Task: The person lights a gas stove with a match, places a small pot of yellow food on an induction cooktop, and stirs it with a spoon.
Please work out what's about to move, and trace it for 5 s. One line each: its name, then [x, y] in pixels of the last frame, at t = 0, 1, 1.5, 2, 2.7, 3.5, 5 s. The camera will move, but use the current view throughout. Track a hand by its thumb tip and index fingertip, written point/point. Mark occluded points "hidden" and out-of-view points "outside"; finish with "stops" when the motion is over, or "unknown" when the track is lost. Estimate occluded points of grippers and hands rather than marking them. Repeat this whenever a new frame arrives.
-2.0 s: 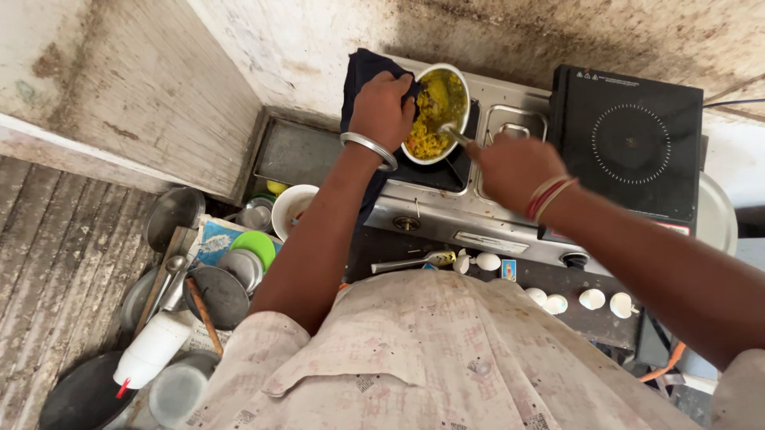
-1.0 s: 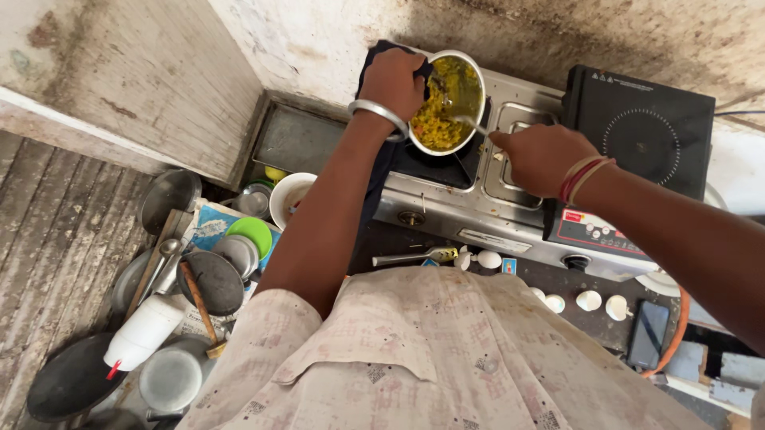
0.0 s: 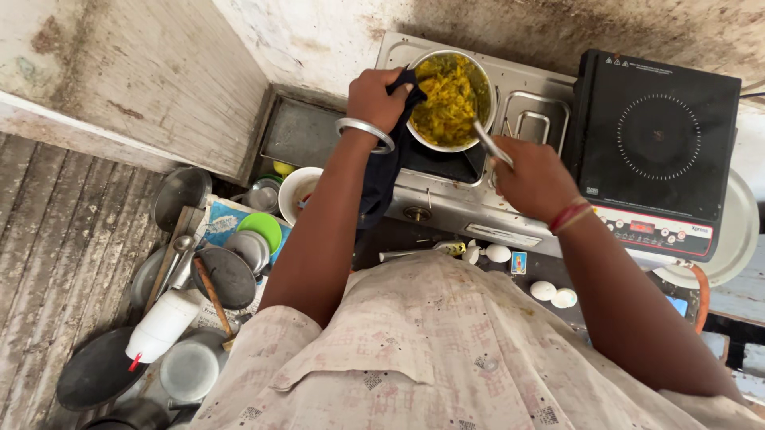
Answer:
small steel pot of yellow food: [449, 100] [458, 95] [457, 91] [479, 91] [479, 91] [479, 91] [463, 105]
long steel spoon: [488, 141] [498, 121] [455, 125] [476, 102] [475, 141] [492, 126] [485, 164]
dark navy cloth: [385, 161] [390, 151] [394, 145] [390, 152] [388, 159] [383, 152] [383, 164]
left hand: [409, 87]/[405, 72] [404, 93]/[397, 79] [394, 112]/[390, 97] [392, 102]/[390, 87] [390, 107]/[390, 91] [381, 95]/[376, 80] [401, 101]/[396, 82]
right hand: [492, 163]/[487, 160] [520, 169]/[507, 139] [490, 167]/[476, 134] [500, 150]/[493, 115] [492, 177]/[496, 141] [509, 158]/[515, 124] [506, 204]/[485, 196]

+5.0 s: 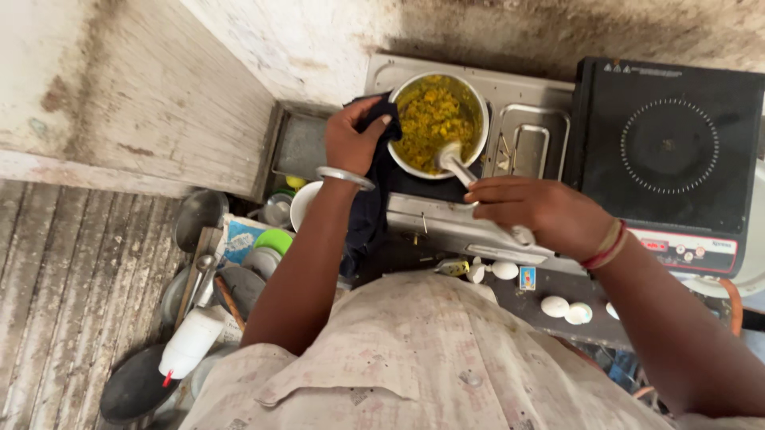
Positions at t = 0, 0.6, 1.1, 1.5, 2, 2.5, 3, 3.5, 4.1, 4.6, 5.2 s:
long steel spoon: [467, 178] [466, 175] [473, 156] [472, 147] [445, 159] [449, 111] [481, 144] [478, 156] [472, 133] [489, 150] [472, 150]
dark navy cloth: [374, 179] [383, 179] [386, 171] [386, 173] [387, 175] [385, 183] [396, 177] [398, 179] [365, 106] [368, 101] [392, 176]
left hand: [387, 116]/[382, 98] [392, 123]/[386, 107] [390, 124]/[383, 108] [390, 127]/[381, 108] [390, 123]/[381, 108] [393, 129]/[382, 110] [399, 129]/[389, 112] [403, 132]/[395, 109] [401, 129]/[396, 105] [397, 123]/[394, 101] [394, 121]/[383, 106]
right hand: [492, 216]/[469, 210] [502, 222]/[478, 215] [491, 173]/[482, 165] [483, 169]/[478, 162] [465, 197]/[452, 189] [478, 160]/[461, 151] [494, 155]/[482, 145] [510, 153]/[492, 152] [479, 165]/[471, 146] [511, 138]/[501, 141] [492, 175]/[480, 161]

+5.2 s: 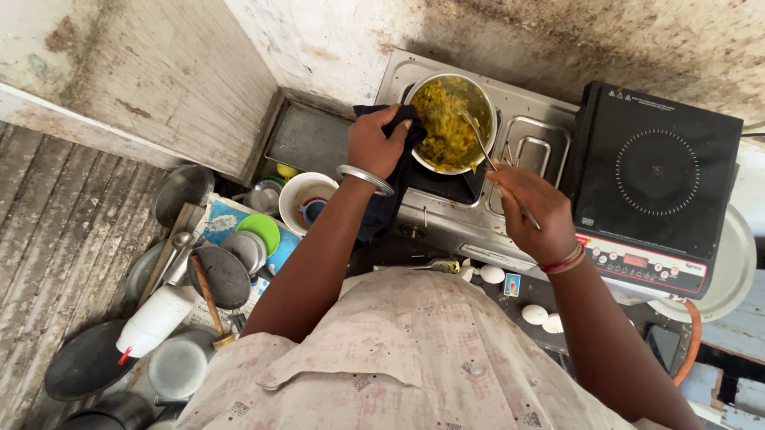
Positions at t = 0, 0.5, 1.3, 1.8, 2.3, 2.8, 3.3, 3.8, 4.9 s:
small steel pot of yellow food: [451, 123] [447, 124] [439, 124] [432, 126] stops
long steel spoon: [488, 159] [478, 171] [522, 174] [493, 170] [474, 163] [455, 181] [462, 180] [459, 178] [468, 160]
dark navy cloth: [398, 177] [388, 183] [389, 182] [393, 180] [391, 177] [379, 181] [379, 181] [380, 182] [376, 194]
left hand: [407, 123]/[399, 106] [400, 123]/[394, 106] [397, 124]/[393, 107] [394, 131]/[385, 116] [393, 134]/[382, 117] [371, 131]/[364, 118] [369, 132]/[361, 118] [375, 136]/[367, 122] [377, 152]/[373, 135]
right hand: [504, 185]/[495, 170] [502, 198]/[494, 184] [542, 202]/[536, 190] [515, 194]/[503, 183] [488, 194]/[482, 181] [481, 212]/[472, 204] [486, 213]/[480, 204] [487, 208]/[479, 197] [481, 172]/[479, 162]

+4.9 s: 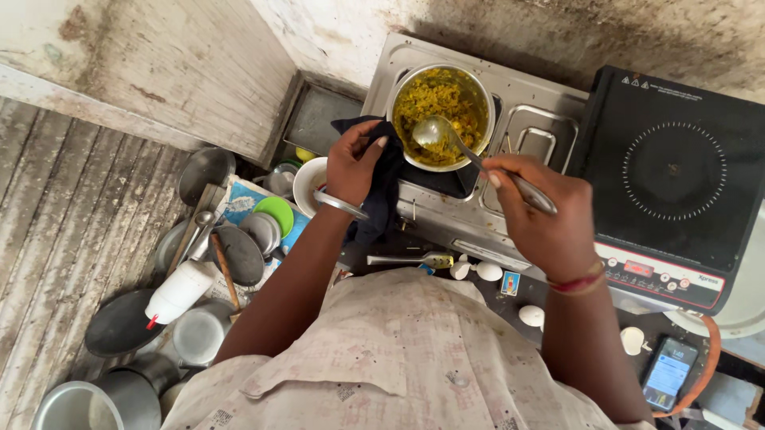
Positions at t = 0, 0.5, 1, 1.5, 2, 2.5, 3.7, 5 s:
long steel spoon: [475, 160] [466, 158] [462, 158] [470, 171] [467, 174] [469, 171] [463, 158] [458, 163]
right hand: [488, 173]/[487, 163] [487, 167]/[484, 157] [472, 167]/[471, 159] [497, 189]/[492, 181] [494, 187]/[489, 177] [494, 190]/[490, 178] [479, 162]/[475, 158] [472, 164]/[462, 165]

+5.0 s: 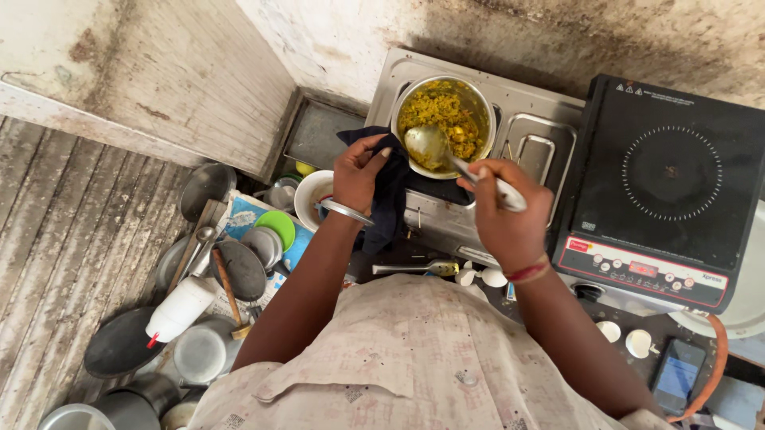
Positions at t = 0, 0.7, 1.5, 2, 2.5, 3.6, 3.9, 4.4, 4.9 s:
small steel pot of yellow food: [443, 125] [441, 133] [437, 132] [427, 122] [423, 136] [437, 123] [438, 122] [432, 128] [432, 121]
long steel spoon: [464, 168] [463, 132] [485, 135] [477, 139] [470, 150] [486, 151] [476, 118] [489, 124] [479, 150]
left hand: [389, 153]/[390, 137] [404, 129]/[397, 112] [404, 127]/[392, 124] [408, 121]/[393, 119] [416, 115]/[403, 107] [411, 113]/[396, 110] [413, 116]/[398, 110] [411, 119]/[400, 109] [406, 115]/[393, 109]
right hand: [477, 169]/[468, 171] [509, 174]/[487, 161] [536, 164]/[505, 158] [515, 180]/[485, 161] [494, 181]/[480, 165] [509, 151]/[493, 150] [495, 158]/[488, 140] [495, 126]/[486, 128] [501, 160]/[489, 153]

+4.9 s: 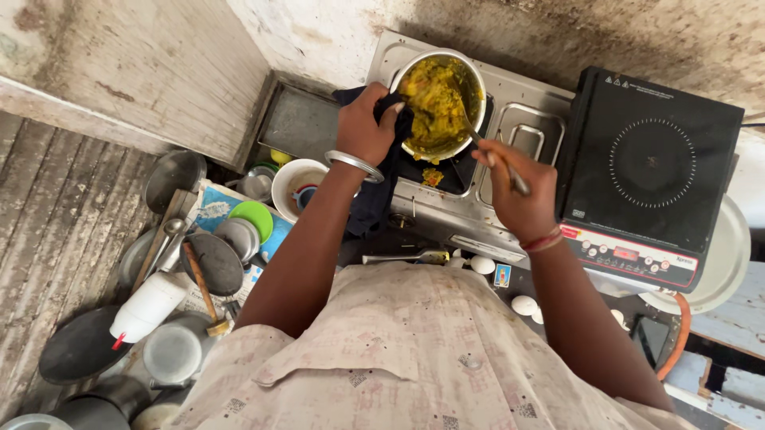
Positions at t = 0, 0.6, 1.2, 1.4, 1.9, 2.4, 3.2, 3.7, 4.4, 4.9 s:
small steel pot of yellow food: [439, 105] [443, 103] [442, 105] [441, 106] [442, 106] [440, 102] [441, 88] [438, 94] [446, 115] [447, 114]
long steel spoon: [477, 139] [464, 149] [468, 150] [479, 126] [495, 138] [456, 133] [458, 81] [451, 102] [492, 139] [494, 144]
right hand: [499, 149]/[487, 141] [488, 189]/[478, 176] [488, 196]/[483, 176] [500, 174]/[497, 154] [522, 181]/[513, 163] [468, 164]/[467, 146] [457, 121]/[453, 110] [466, 126]/[460, 114] [511, 138]/[498, 138] [507, 178]/[500, 167]

